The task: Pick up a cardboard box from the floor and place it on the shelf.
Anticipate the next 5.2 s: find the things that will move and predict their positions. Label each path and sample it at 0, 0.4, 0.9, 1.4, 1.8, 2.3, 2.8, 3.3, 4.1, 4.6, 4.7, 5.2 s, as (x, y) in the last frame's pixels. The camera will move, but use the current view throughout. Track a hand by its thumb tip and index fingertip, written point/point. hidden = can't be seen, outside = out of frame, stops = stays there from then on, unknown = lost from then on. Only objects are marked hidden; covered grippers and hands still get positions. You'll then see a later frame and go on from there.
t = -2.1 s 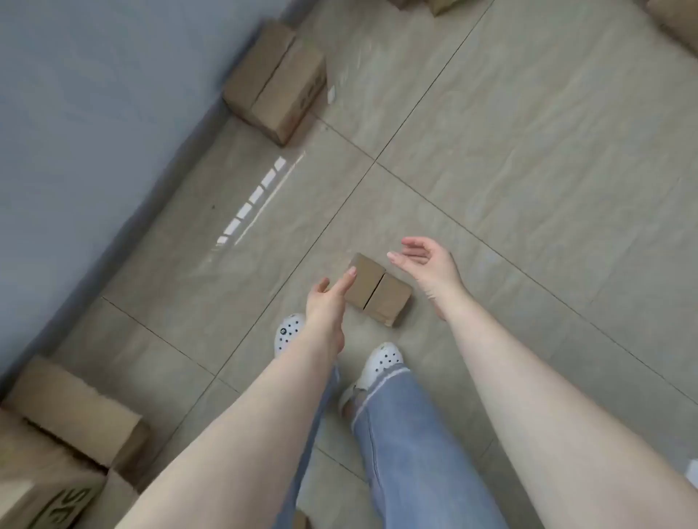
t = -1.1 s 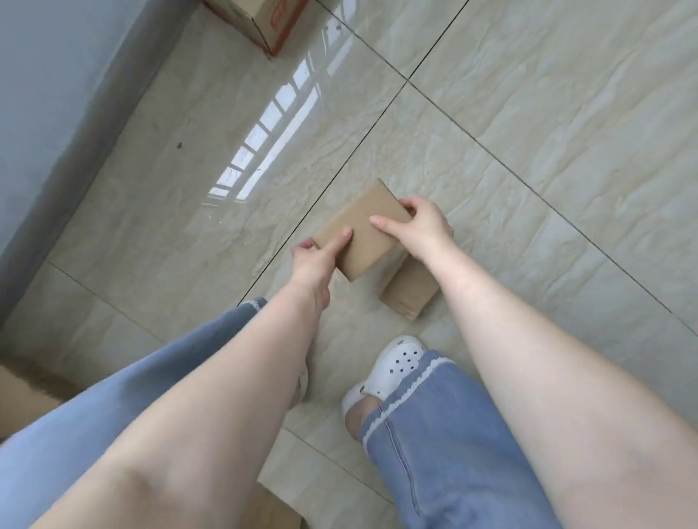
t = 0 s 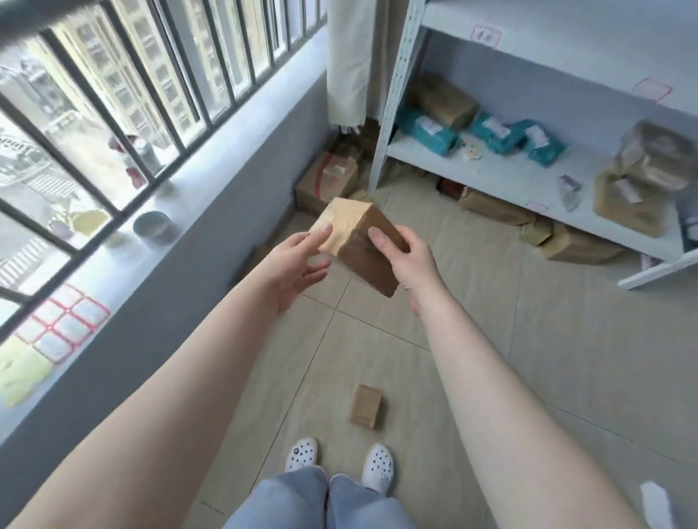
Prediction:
small cardboard box with white shipping label: (360, 243) (360, 238) (357, 230) (355, 235) (357, 250) (365, 199) (422, 223) (583, 233) (661, 88) outside outside outside
left hand: (333, 226)/(332, 238) (362, 213)/(336, 212) (363, 199)/(331, 202) (359, 236)/(344, 218) (361, 243)/(351, 189) (369, 213)/(350, 199) (418, 236)/(411, 215) (588, 241)/(560, 222) (661, 95)/(646, 88) outside outside outside
right hand: (367, 228)/(375, 229) (394, 199)/(374, 233) (377, 202)/(373, 221) (373, 226)/(420, 206) (365, 242)/(385, 216) (376, 212)/(372, 216) (426, 231)/(427, 224) (589, 239)/(577, 232) (665, 91)/(647, 95) outside outside outside

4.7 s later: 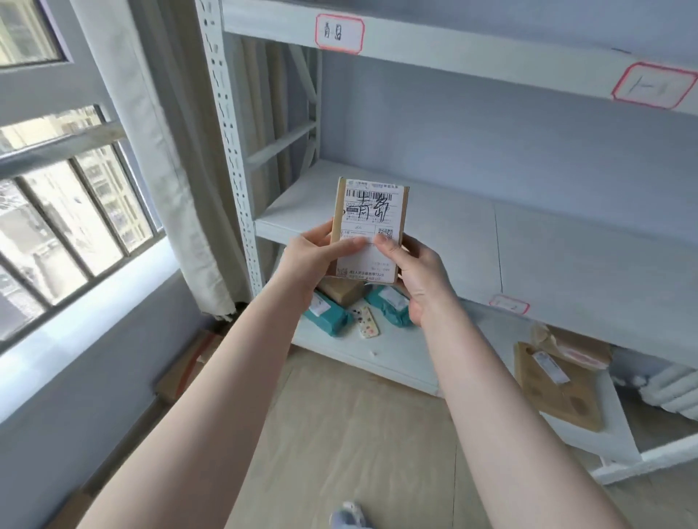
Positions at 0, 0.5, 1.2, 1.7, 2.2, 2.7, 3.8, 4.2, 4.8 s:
small cardboard box with white shipping label: (369, 231) outside outside outside outside outside stops
left hand: (366, 242)/(363, 226) (363, 2)/outside outside outside outside outside outside outside outside
right hand: (371, 234)/(373, 234) outside outside outside outside outside outside stops

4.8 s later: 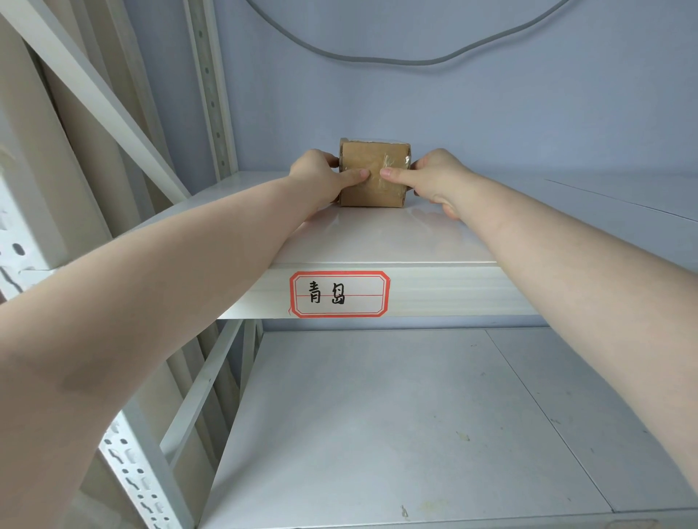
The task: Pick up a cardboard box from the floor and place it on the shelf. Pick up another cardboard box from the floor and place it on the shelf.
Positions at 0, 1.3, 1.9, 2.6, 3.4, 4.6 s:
small cardboard box with white shipping label: (374, 173) (498, 230) hidden hidden hidden hidden
left hand: (371, 171)/(342, 164) (201, 402)/(197, 381) unknown
right hand: (376, 169)/(398, 181) (310, 295)/(307, 307) unknown

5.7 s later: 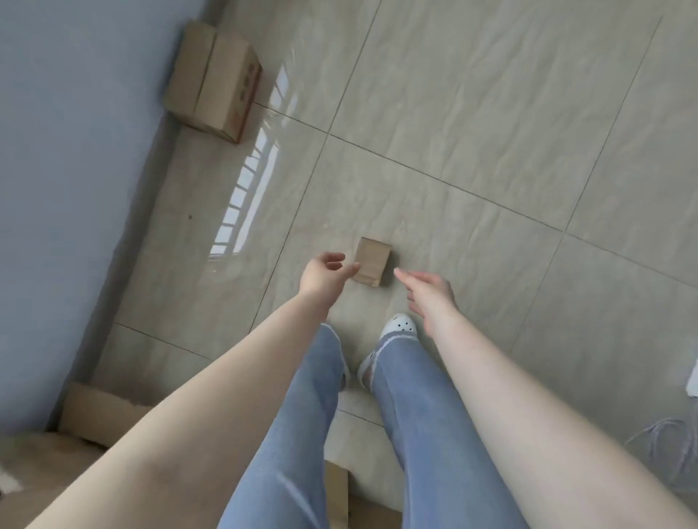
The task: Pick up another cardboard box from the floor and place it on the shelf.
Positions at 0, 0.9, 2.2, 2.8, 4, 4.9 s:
small taped cardboard box with scribbled label: (371, 262) (379, 250) hidden hidden hidden hidden
left hand: (358, 262)/(344, 256) (373, 249)/(362, 246) unknown
right hand: (390, 268)/(402, 274) (375, 245)/(377, 254) unknown

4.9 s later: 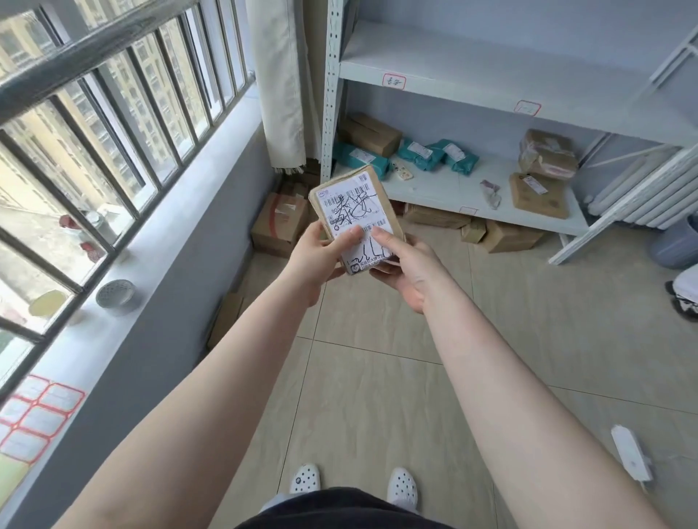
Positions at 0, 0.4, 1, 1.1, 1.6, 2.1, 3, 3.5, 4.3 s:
small taped cardboard box with scribbled label: (357, 220) (365, 214) (430, 175) (437, 164) (451, 116) (440, 75) (439, 29) (423, 18) (421, 26)
left hand: (362, 230)/(351, 225) (363, 222)/(348, 211) (428, 182)/(419, 173) (436, 170)/(426, 164) (452, 120)/(443, 115) (440, 77)/(434, 76) (439, 31)/(432, 32) (425, 15)/(410, 24) (420, 37)/(409, 28)
right hand: (370, 233)/(371, 232) (375, 222)/(385, 211) (433, 178)/(435, 176) (442, 166)/(442, 166) (455, 118)/(454, 118) (443, 77)/(443, 80) (442, 28)/(440, 31) (427, 14)/(426, 21) (420, 35)/(425, 36)

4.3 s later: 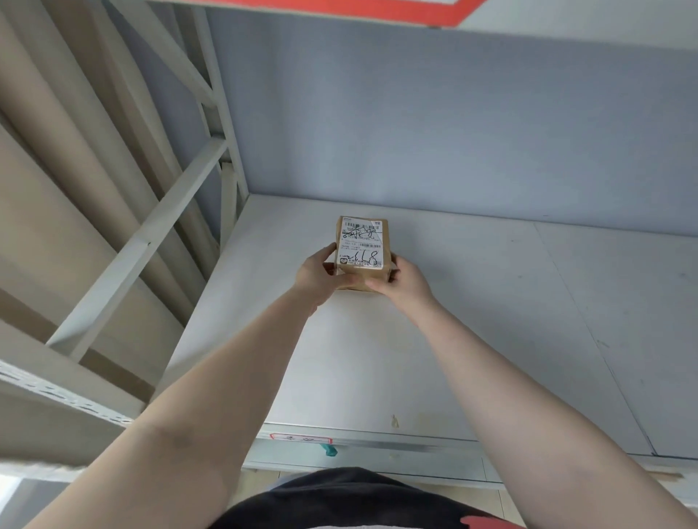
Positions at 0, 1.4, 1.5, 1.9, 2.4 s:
left hand: (362, 282)/(339, 245) (362, 267)/(350, 242) (362, 268)/(353, 244) (364, 271)/(341, 245) (350, 270)/(323, 249)
right hand: (362, 283)/(376, 258) (368, 272)/(381, 249) (368, 272)/(379, 250) (365, 274)/(390, 250) (396, 276)/(405, 262)

